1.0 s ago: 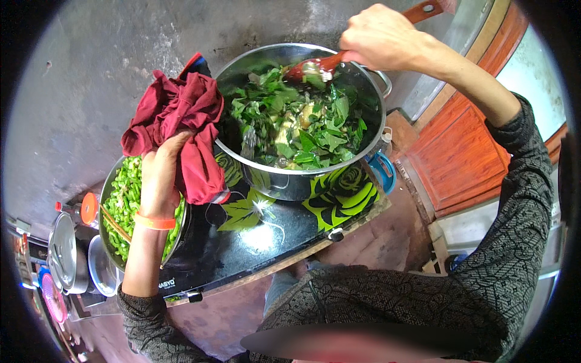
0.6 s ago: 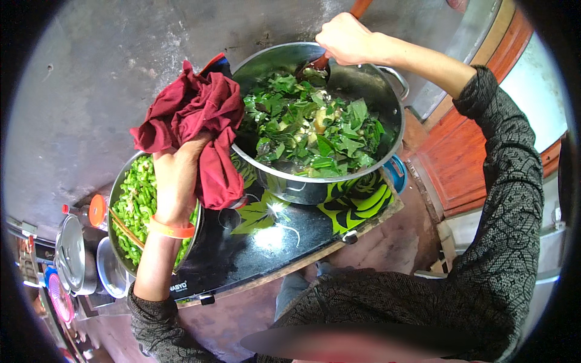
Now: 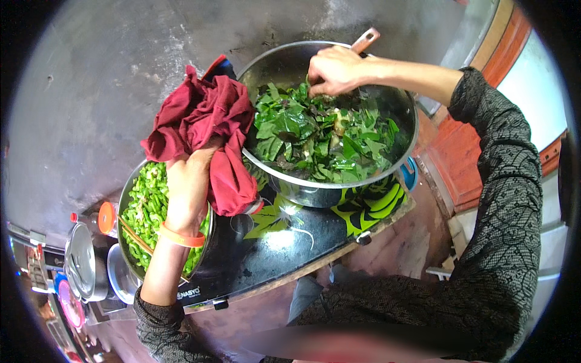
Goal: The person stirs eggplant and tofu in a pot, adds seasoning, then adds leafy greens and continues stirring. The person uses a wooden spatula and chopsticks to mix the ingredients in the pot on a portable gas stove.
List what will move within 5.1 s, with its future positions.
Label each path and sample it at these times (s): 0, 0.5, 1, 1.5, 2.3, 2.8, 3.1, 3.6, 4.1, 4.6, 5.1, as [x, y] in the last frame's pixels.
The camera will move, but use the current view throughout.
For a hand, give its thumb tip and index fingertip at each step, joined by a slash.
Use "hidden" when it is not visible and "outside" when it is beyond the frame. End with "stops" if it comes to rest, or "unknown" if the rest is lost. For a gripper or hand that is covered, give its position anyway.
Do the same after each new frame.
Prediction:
wooden spatula: [350, 52] [390, 56] [373, 118] [352, 55] [392, 122] [369, 77] [328, 46] [386, 73] [360, 48] [328, 69] [388, 117]
leafy greens with eggplant and tofu: [322, 134] [327, 129] [304, 127] [323, 129] [310, 126] [316, 121] [316, 129] [323, 133] [326, 130] [325, 134] [314, 133]
left hand: [211, 143]/[207, 124] [210, 141]/[216, 129] [210, 136]/[219, 133] [209, 140]/[218, 136] [210, 143]/[219, 134] [211, 148]/[216, 136] [209, 142]/[218, 137] [211, 142]/[218, 135] [214, 147]/[214, 131] [209, 146]/[215, 142] [211, 143]/[213, 132]
right hand: [315, 96]/[322, 84] [390, 60]/[394, 55] [350, 147]/[354, 137] [369, 52]/[382, 39] [367, 154]/[383, 140] [367, 78]/[386, 69] [313, 70]/[316, 60] [374, 96]/[374, 85] [337, 71]/[343, 65] [319, 83]/[328, 74] [377, 153]/[380, 133]

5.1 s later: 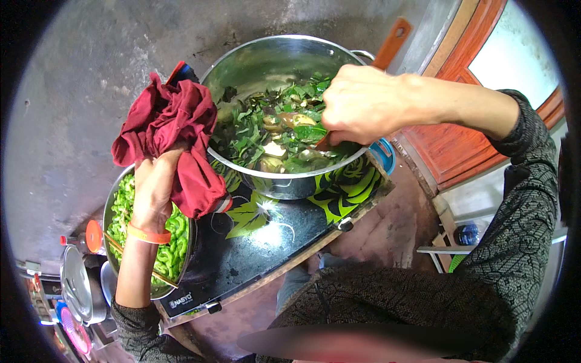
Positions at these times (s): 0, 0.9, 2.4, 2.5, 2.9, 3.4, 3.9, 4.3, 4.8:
wooden spatula: [352, 102] [318, 82] [334, 110] [329, 111] [338, 79] [278, 51] [326, 79] [327, 50] [321, 75]
leafy greens with eggplant and tofu: [280, 125] [284, 121] [270, 125] [267, 125] [289, 119] [296, 122] [291, 122] [298, 123] [295, 128]
left hand: [181, 147]/[183, 136] [176, 146]/[185, 141] [180, 151]/[188, 160] [178, 153]/[188, 159] [178, 151]/[186, 159] [179, 149]/[187, 150] [181, 150]/[187, 145] stops
right hand: [344, 138]/[346, 118] [311, 101]/[318, 91] [313, 135]/[329, 117] [306, 144]/[316, 127] [336, 90]/[343, 74] [276, 65]/[278, 56] [336, 80]/[339, 65] [314, 65]/[317, 56] [319, 87]/[326, 74]

